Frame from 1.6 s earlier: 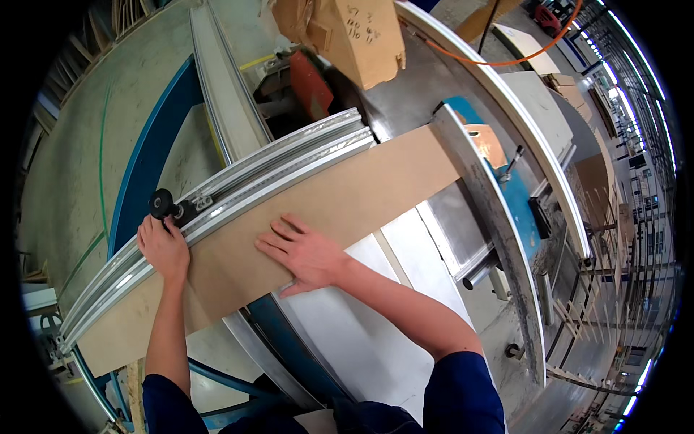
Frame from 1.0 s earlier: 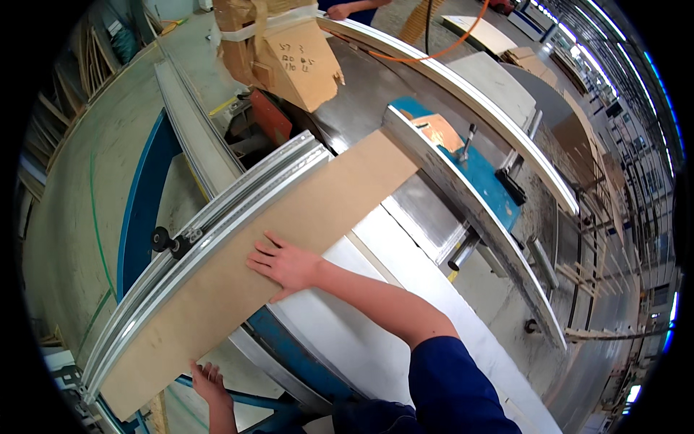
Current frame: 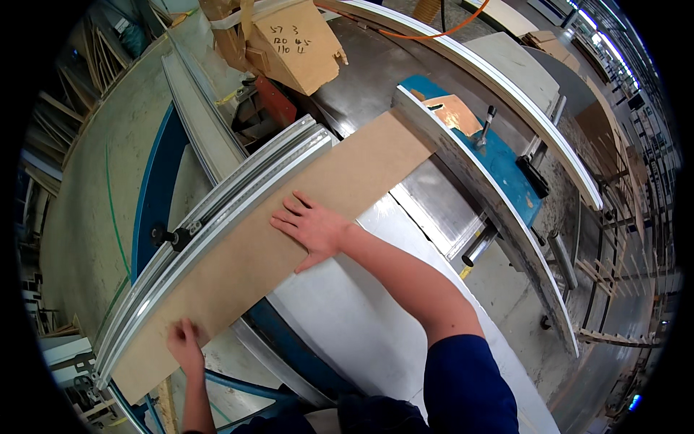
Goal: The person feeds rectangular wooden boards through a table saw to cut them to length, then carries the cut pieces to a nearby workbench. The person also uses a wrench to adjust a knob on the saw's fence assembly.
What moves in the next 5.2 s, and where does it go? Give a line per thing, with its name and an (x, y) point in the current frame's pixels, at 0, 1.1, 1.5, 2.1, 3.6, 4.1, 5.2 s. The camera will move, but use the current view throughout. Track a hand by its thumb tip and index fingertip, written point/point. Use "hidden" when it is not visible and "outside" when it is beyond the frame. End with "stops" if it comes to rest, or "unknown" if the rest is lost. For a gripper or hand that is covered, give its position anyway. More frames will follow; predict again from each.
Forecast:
long brown MDF board: (266, 239) (265, 243) (271, 232) (252, 225) (182, 238) (223, 270) (263, 244)
saw sliding table with aluminium crosscut fence: (206, 217) (208, 218) (210, 216) (203, 200) (176, 175) (200, 209) (217, 228)
left hand: (186, 318)/(190, 327) (171, 245)/(169, 241) (169, 247)/(165, 240) (160, 229)/(157, 225) (150, 203)/(148, 192) (182, 274)/(168, 259) (174, 332)/(186, 329)
right hand: (298, 266)/(276, 215) (291, 277)/(269, 224) (291, 279)/(272, 229) (275, 260)/(259, 210) (254, 223)/(236, 180) (291, 269)/(271, 223) (283, 290)/(269, 241)

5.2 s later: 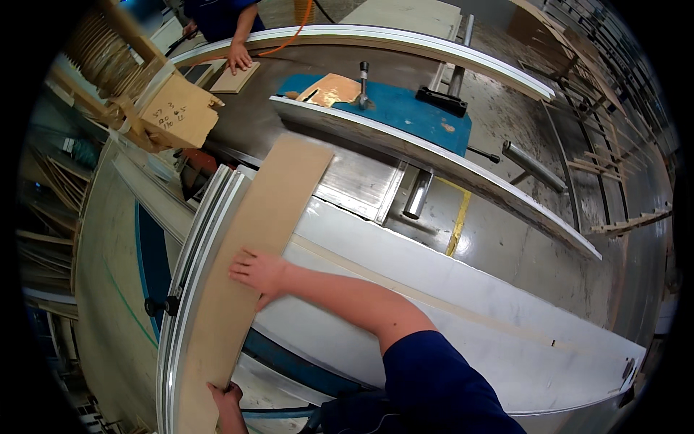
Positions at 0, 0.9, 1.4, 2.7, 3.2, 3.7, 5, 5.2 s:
long brown MDF board: (241, 280) (250, 263) (241, 270) (247, 272) (241, 262) (230, 279) (215, 264) (208, 255)
saw sliding table with aluminium crosscut fence: (186, 277) (186, 277) (186, 277) (189, 277) (187, 274) (180, 278) (171, 263) (165, 256)
left hand: (204, 382)/(213, 376) (216, 371)/(229, 367) (250, 346)/(226, 328) (228, 376)/(220, 354) (221, 369)/(213, 348) (222, 372)/(212, 346) (191, 253)/(177, 250) (183, 246)/(170, 243)
right hand: (260, 311)/(231, 274) (267, 302)/(233, 262) (268, 302)/(235, 262) (254, 323)/(228, 291) (262, 299)/(232, 265) (256, 303)/(226, 266) (242, 291)/(216, 255) (232, 283)/(209, 247)

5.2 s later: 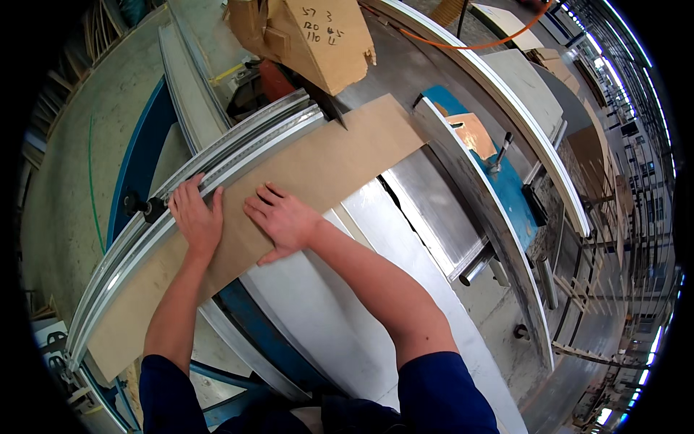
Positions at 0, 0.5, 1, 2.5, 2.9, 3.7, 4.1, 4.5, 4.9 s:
long brown MDF board: (247, 215) (213, 189) (170, 206) (255, 283) (244, 261) (289, 239) (255, 262) (207, 303) (186, 300)
saw sliding table with aluminium crosscut fence: (186, 187) (167, 153) (169, 139) (215, 235) stops
left hand: (218, 187)/(201, 174) (198, 154)/(184, 140) (196, 144)/(183, 130) (238, 325)/(218, 308) (151, 359)/(161, 354) (174, 343)/(186, 338) (184, 341)/(191, 336) (224, 349)/(228, 346) (281, 383)/(274, 380)
right hand: (264, 261)/(252, 205) (236, 220)/(227, 167) (234, 204)/(222, 152) (302, 305)/(287, 261) (263, 327)/(239, 286) (316, 288)/(294, 242) (312, 286)/(293, 234) (302, 295)/(278, 245) (299, 292)/(273, 240)

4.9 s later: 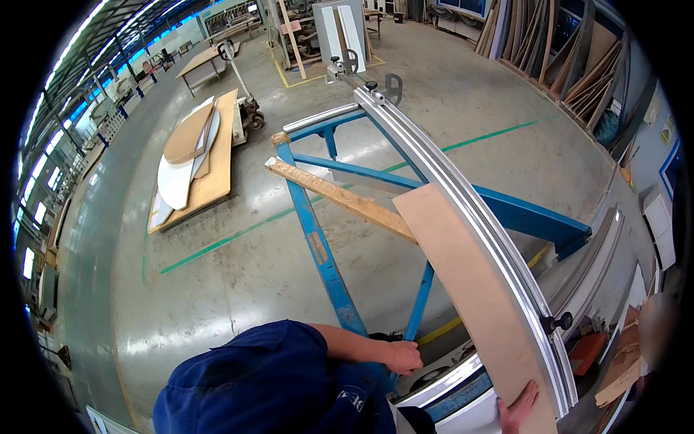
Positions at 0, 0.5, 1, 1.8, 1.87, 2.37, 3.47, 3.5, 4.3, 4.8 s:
long brown MDF board: (485, 298) (487, 308) (516, 359) (527, 389) (527, 388) (542, 372) (556, 326) (555, 326) (515, 353) (523, 373)
saw sliding table with aluminium crosscut fence: (548, 345) (548, 345) (548, 345) (552, 345) (553, 344) (566, 330) (583, 299) (583, 299) (558, 334) (560, 339)
left hand: (408, 376)/(409, 368) (438, 375)/(438, 370) (505, 356)/(512, 350) (545, 369)/(555, 354) (547, 369)/(556, 353) (560, 353)/(568, 337) (580, 323)/(586, 310) (579, 324)/(586, 312) (451, 262)/(449, 267) (470, 294)/(468, 301)
right hand: (497, 398)/(533, 379) (494, 402)/(531, 382) (498, 397)/(532, 379) (496, 399)/(528, 384) (497, 399)/(529, 383) (514, 382)/(543, 367) (545, 353)/(567, 339) (544, 355)/(566, 340) (507, 393)/(535, 378) (510, 418)/(541, 403)

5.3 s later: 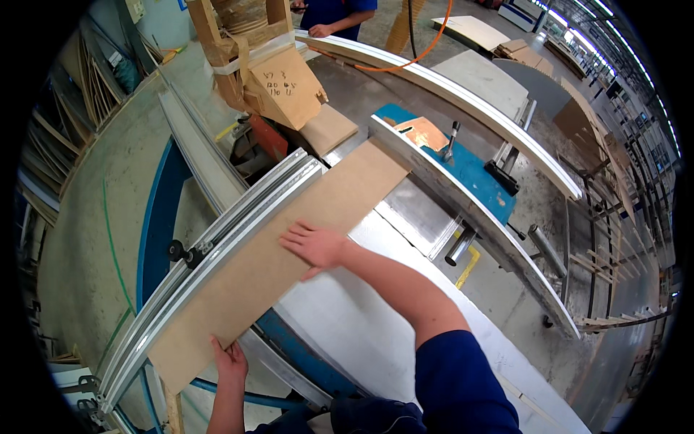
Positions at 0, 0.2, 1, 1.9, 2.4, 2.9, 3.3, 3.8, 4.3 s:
long brown MDF board: (276, 253) (276, 254) (273, 231) (226, 210) (217, 235) (243, 262) (256, 273) (283, 246) (273, 255)
saw sliding table with aluminium crosscut fence: (217, 237) (217, 237) (211, 223) (185, 187) (190, 199) (210, 227) (217, 238) stops
left hand: (210, 334)/(221, 330) (231, 338)/(241, 345) (242, 220)/(225, 212) (212, 184)/(200, 175) (216, 194)/(204, 186) (227, 317)/(230, 317) (180, 369)/(188, 363) (203, 345)/(211, 339) (211, 343)/(219, 335)
right hand: (304, 281)/(282, 238) (299, 282)/(274, 240) (290, 269)/(269, 228) (250, 222)/(235, 188) (261, 234)/(243, 200) (292, 266)/(271, 228) (292, 296)/(268, 259) (305, 279)/(280, 240) (298, 280)/(277, 237)

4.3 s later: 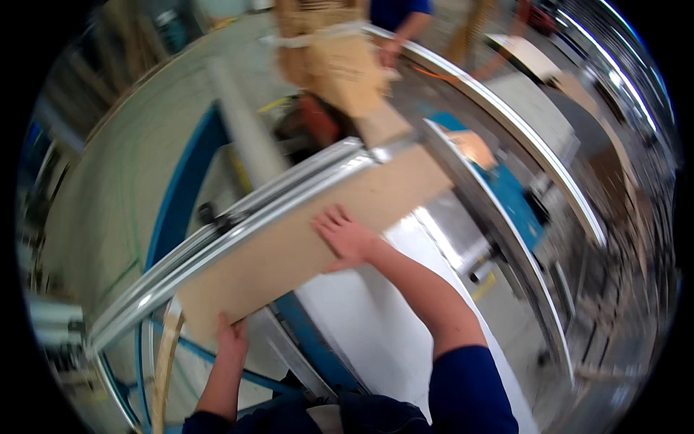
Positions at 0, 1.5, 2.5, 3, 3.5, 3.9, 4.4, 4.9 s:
long brown MDF board: (309, 237) (329, 217) (279, 179) (265, 198) (287, 230) (303, 245) (336, 228) (348, 222)
saw sliding table with aluminium crosscut fence: (252, 209) (254, 197) (234, 151) (236, 161) (253, 195) (257, 205) stops
left hand: (220, 309)/(230, 303) (293, 199)/(280, 184) (265, 151)/(257, 138) (268, 160)/(259, 146) (267, 269)/(253, 244) (218, 335)/(206, 311) (259, 312)/(247, 291) (265, 296)/(257, 276)
right hand: (329, 268)/(319, 221) (326, 261)/(317, 215) (293, 201)/(287, 163) (298, 214)/(291, 174) (325, 253)/(316, 209) (332, 269)/(322, 224) (331, 270)/(323, 219) (341, 263)/(331, 212)

